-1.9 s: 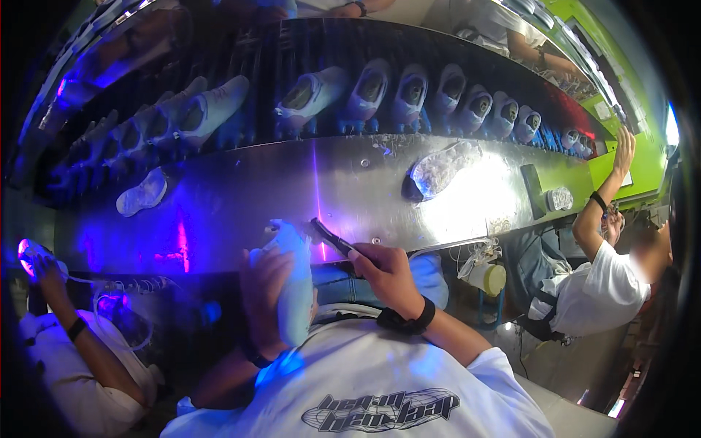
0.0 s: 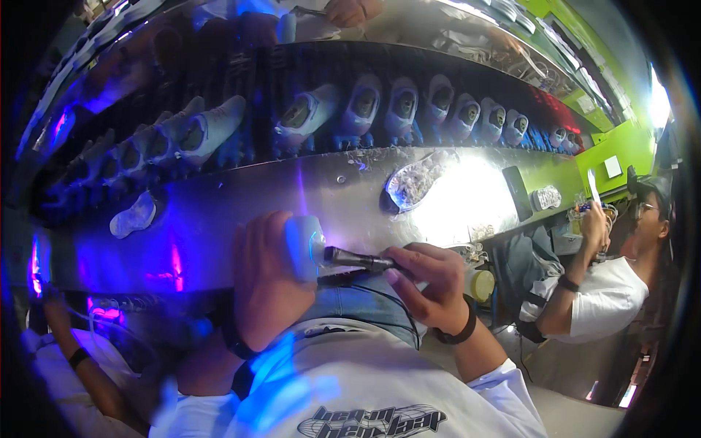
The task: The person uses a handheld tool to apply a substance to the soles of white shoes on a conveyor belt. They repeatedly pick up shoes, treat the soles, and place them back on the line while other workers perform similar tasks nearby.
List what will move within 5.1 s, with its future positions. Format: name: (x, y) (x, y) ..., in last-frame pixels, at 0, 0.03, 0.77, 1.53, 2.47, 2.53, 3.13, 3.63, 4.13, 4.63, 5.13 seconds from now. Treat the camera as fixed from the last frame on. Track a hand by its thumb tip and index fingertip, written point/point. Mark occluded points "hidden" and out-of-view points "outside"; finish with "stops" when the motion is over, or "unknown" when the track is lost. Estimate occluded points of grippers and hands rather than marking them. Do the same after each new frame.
black applicator brush: (359, 260) (357, 256) (327, 252) (337, 252) (361, 301) (367, 304) (397, 288) (410, 262) (404, 262) (394, 257) (417, 233)
white shoe: (303, 247) (301, 246) (275, 219) (285, 273) (290, 290) (291, 287) (305, 276) (317, 280) (324, 279) (321, 300) (330, 200)
left hand: (299, 265)/(296, 220) (298, 262)/(296, 219) (290, 249)/(278, 206) (284, 289)/(263, 217) (280, 297)/(263, 237) (277, 293)/(263, 235) (254, 289)/(266, 245) (269, 273)/(294, 268) (289, 289)/(324, 290) (264, 276)/(314, 288) (286, 191)/(284, 160)
right hand: (388, 276)/(386, 254) (384, 271)/(381, 250) (341, 265)/(336, 249) (358, 272)/(355, 257) (391, 313)/(386, 294) (396, 316)/(391, 297) (440, 301)/(438, 279) (457, 271)/(453, 246) (439, 271)/(432, 247) (419, 264)/(413, 255) (429, 256)/(426, 246)

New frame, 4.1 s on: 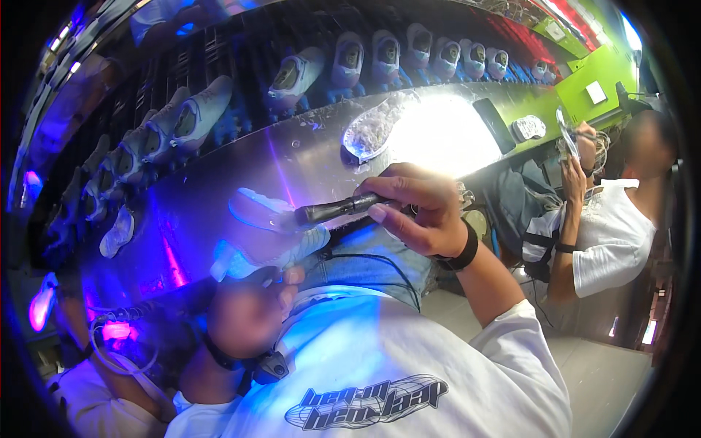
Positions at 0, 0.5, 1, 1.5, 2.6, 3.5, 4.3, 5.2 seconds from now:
black applicator brush: (337, 208) (343, 204) (367, 178) (386, 183) (380, 203) (278, 224) (271, 250) (312, 267)
white shoe: (268, 232) (281, 253) (264, 162) (261, 69) (216, 106) stops
white shoe: (162, 129) (162, 129) (162, 129) (162, 129) (157, 132) (241, 279) (241, 282) (259, 253)
left hand: (252, 247)/(282, 243) (235, 240)/(286, 244) (244, 163)/(243, 136) (269, 84)/(266, 63) (152, 144)/(150, 129) (260, 282)/(228, 263) (258, 282)/(228, 269) (261, 259)/(231, 225)
right hand: (374, 213)/(365, 190) (368, 209)/(363, 201) (381, 200)/(380, 190) (400, 199)/(395, 199) (397, 220)/(394, 234) (294, 233)/(298, 233) (289, 257)/(290, 249) (332, 284)/(327, 266)

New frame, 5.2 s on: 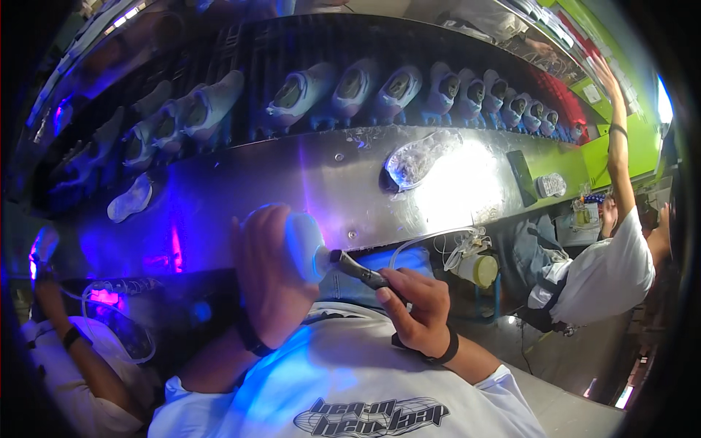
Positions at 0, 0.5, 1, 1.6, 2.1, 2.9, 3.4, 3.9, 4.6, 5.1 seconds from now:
black applicator brush: (361, 272) (351, 231) (318, 222) (337, 234) (346, 245) (363, 283) (372, 262) (380, 241) (386, 235) (400, 201)
white shoe: (303, 247) (295, 216) (264, 190) (251, 211) (285, 265) (277, 244) (282, 240) (288, 245) (301, 254) (318, 256)
left hand: (302, 255)/(290, 210) (291, 234)/(288, 188) (284, 228)/(268, 182) (259, 235)/(237, 186) (288, 291)/(270, 212) (263, 252)/(259, 201) (251, 245)/(249, 215) (257, 244)/(280, 240) (293, 265)/(321, 266) (279, 244)/(301, 228)
right hand: (378, 291)/(377, 273) (376, 248)/(373, 225) (334, 237)/(330, 221) (354, 252)/(351, 239) (369, 260)/(368, 245) (396, 296)/(390, 276) (419, 278)/(419, 255) (433, 256)/(430, 232) (411, 246)/(407, 231) (378, 313)/(425, 212)

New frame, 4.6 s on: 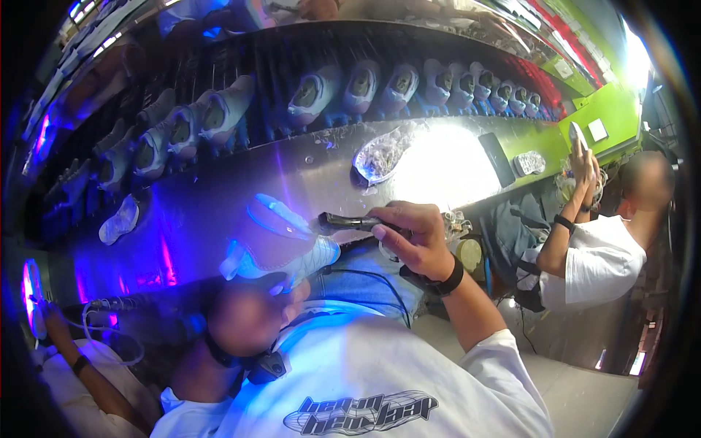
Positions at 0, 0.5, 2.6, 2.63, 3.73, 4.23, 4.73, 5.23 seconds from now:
black applicator brush: (354, 222) (351, 187) (412, 196) (412, 195) (338, 199) (283, 210) (333, 203) (311, 218)
white shoe: (277, 243) (294, 246) (309, 73) (309, 70) (302, 79) stops
white shoe: (183, 132) (183, 132) (183, 132) (183, 132) (244, 214) (249, 237) (180, 219) (210, 239)
left hand: (271, 255)/(297, 254) (258, 236)/(278, 222) (296, 68)/(284, 60) (291, 67)/(279, 61) (233, 231)/(228, 188) (255, 279)/(234, 212) (201, 256)/(171, 226) (239, 251)/(204, 216)
right hand: (378, 231)/(374, 218) (341, 288)/(376, 195) (420, 221)/(416, 204) (420, 220)/(416, 203) (327, 266)/(344, 206) (275, 302)/(288, 225) (329, 239)/(332, 215) (324, 244)/(326, 222)

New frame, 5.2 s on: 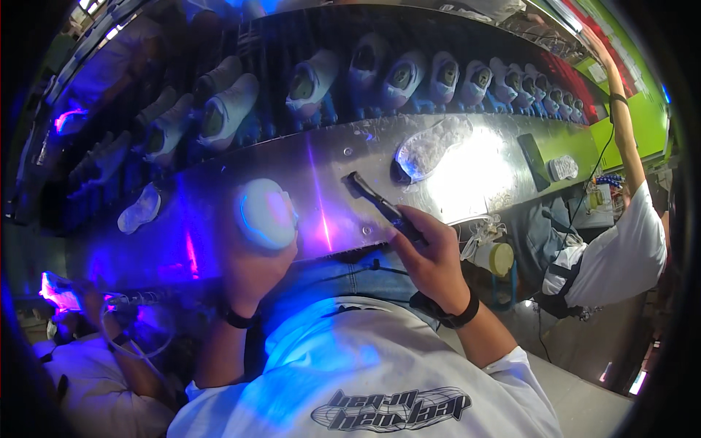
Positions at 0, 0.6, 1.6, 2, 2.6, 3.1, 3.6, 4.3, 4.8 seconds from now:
black applicator brush: (379, 204) (330, 214) (321, 256) (326, 270) (348, 229) (315, 203) (311, 215) (316, 187) (324, 232)
white shoe: (266, 215) (278, 266) (276, 267) (278, 261) (304, 219) (272, 193) (257, 179) (281, 234) (276, 229)
left hand: (293, 234)/(260, 189) (292, 270)/(272, 240) (290, 270)/(270, 249) (301, 265)/(273, 232) (297, 238)/(285, 185) (284, 216)/(271, 173) (272, 218)/(264, 190) (282, 271)/(267, 196) (274, 268)/(264, 191)
right hand: (391, 232)/(394, 210) (348, 224)/(347, 231) (341, 263)/(340, 264) (348, 282)/(344, 276) (379, 248)/(374, 228) (334, 216)/(329, 201) (324, 226)/(322, 214) (336, 203)/(337, 196) (348, 242)/(344, 227)

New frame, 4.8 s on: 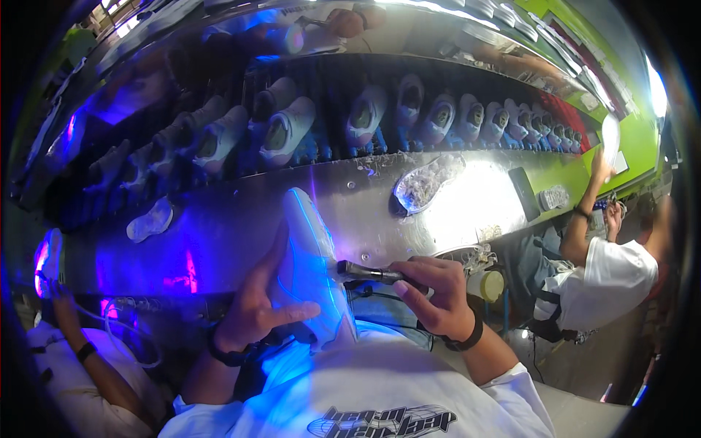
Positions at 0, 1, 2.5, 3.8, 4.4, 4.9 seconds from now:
black applicator brush: (370, 273) (376, 288) (360, 239) (432, 237) (430, 233) (444, 251)
white shoe: (311, 268) (289, 242) (288, 250) (345, 101) stops
white shoe: (219, 139) (219, 139) (219, 139) hidden hidden (242, 134)
left hand: (318, 313)/(294, 225) (273, 250)/(270, 210) (274, 261)/(305, 280) (367, 104)/(359, 88) (284, 94)/(281, 83) (236, 110)/(245, 97)
right hand: (397, 283)/(391, 267) (412, 295)/(404, 279) (381, 247)/(380, 232) (442, 246)/(430, 249) (438, 244)/(428, 250) (456, 261)/(438, 261)

